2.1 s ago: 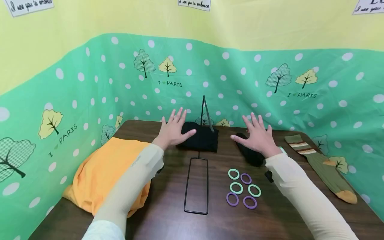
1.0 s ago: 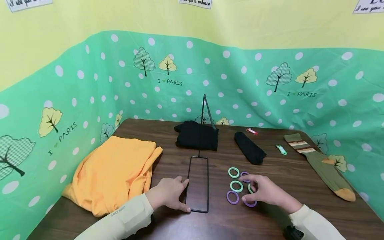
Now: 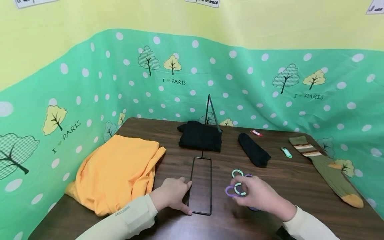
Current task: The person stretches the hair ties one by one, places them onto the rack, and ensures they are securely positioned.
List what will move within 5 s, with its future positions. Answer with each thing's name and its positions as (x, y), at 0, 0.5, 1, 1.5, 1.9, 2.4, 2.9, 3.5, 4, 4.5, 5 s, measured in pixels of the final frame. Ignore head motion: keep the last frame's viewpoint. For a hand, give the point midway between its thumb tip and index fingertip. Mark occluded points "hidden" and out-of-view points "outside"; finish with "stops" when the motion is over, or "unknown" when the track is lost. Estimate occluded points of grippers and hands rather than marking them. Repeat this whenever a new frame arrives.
purple hair tie: (232, 191) (226, 151) (214, 113) (212, 108) stops
mint green hair tie: (238, 174) (238, 174) (238, 174) (238, 174) (238, 174) (238, 174) (238, 174) (234, 172) (227, 169) (227, 137) (212, 112)
right hand: (239, 195) (234, 152) (221, 114) (233, 132) (242, 157) (245, 172) (245, 178) (240, 175) (232, 171) (235, 137) (225, 118)

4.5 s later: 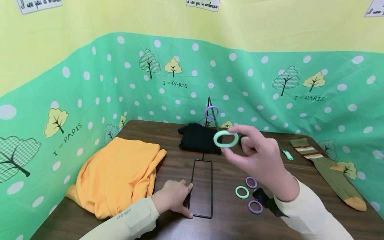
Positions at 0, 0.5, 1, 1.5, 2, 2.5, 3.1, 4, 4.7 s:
mint green hair tie: (226, 139) (212, 113) stops
mint green hair tie: (242, 192) (242, 192) (242, 192) (242, 192) (242, 192) (242, 191) (231, 192) (219, 133) (213, 117)
right hand: (234, 139) (225, 120) (237, 144) (246, 166) (249, 187) (250, 196) (239, 195) (230, 135) (236, 136)

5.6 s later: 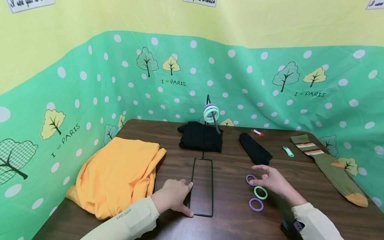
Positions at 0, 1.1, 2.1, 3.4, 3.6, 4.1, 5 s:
purple hair tie: (251, 180) (232, 177) (216, 121) (212, 118) stops
right hand: (258, 176) (240, 182) (224, 125) (259, 162) (264, 168) (269, 186) (267, 191)

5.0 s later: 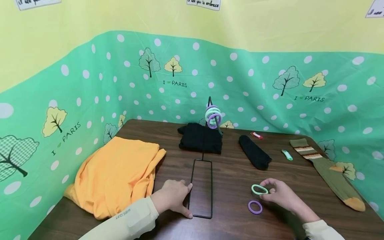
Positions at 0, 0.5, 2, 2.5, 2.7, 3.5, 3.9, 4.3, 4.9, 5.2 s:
mint green hair tie: (260, 190) (243, 184) (214, 123) stops
right hand: (267, 193) (251, 189) (239, 140) (257, 162) (261, 172) (261, 207) (261, 211) (260, 211) (261, 214) (257, 208)

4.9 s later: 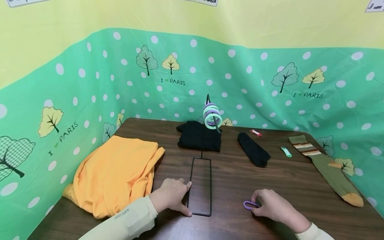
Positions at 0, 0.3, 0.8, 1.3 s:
purple hair tie: (251, 205) (248, 202) (239, 187) (228, 151)
right hand: (260, 211) (256, 205) (245, 188) (238, 154)

